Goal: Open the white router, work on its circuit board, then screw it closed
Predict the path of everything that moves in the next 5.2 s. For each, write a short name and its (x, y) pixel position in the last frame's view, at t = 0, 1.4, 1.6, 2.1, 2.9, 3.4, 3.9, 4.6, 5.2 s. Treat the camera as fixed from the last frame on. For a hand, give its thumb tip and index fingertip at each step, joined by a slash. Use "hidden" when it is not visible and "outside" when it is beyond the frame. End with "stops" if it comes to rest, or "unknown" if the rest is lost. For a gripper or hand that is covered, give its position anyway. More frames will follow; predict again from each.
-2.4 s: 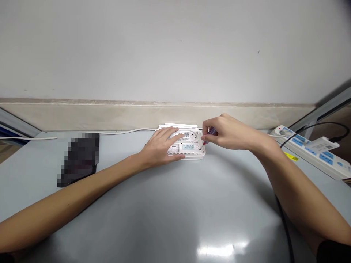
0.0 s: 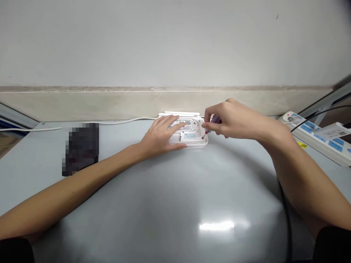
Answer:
right hand: (205, 128)/(209, 131) (208, 126)/(204, 126) (207, 124)/(207, 129) (202, 124)/(209, 129) (203, 125)/(203, 125) (202, 121)/(202, 125) (207, 128)/(198, 121) (207, 132)/(195, 128) (201, 132)/(196, 124)

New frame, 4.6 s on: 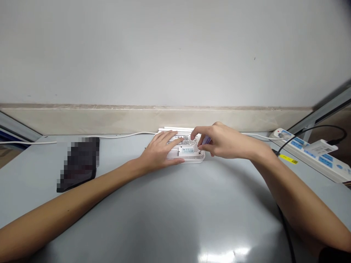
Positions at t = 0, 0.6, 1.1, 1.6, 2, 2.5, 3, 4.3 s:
right hand: (204, 147)/(193, 143) (199, 147)/(194, 139) (197, 143)/(195, 137) (203, 145)/(196, 142) (200, 144)/(199, 141) (205, 145)/(200, 145) (196, 146)/(204, 147) (200, 142)/(190, 137)

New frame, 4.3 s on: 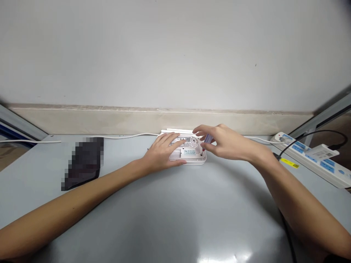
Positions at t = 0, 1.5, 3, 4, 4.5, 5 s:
right hand: (202, 144)/(193, 139) (206, 139)/(206, 143) (206, 142)/(205, 143) (208, 141)/(208, 144) stops

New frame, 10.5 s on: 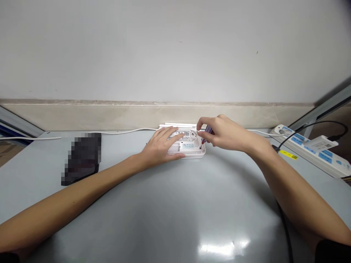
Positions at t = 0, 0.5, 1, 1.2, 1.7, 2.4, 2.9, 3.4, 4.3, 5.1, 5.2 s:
right hand: (201, 134)/(199, 134) (200, 134)/(200, 135) (200, 134)/(200, 134) (201, 134)/(200, 135) (201, 133)/(200, 134) (201, 134)/(203, 136) (200, 133)/(202, 135) (201, 134)/(202, 135) (200, 134)/(201, 135) (205, 137)/(205, 140) (203, 136)/(204, 139)

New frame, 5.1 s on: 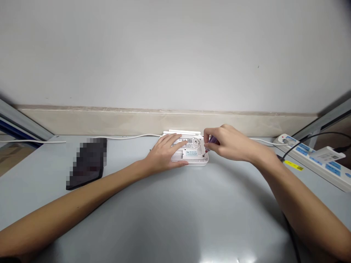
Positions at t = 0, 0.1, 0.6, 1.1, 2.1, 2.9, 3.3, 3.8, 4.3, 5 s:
right hand: (209, 144)/(209, 147) (207, 144)/(208, 146) (205, 144)/(201, 143) (203, 143)/(203, 142) stops

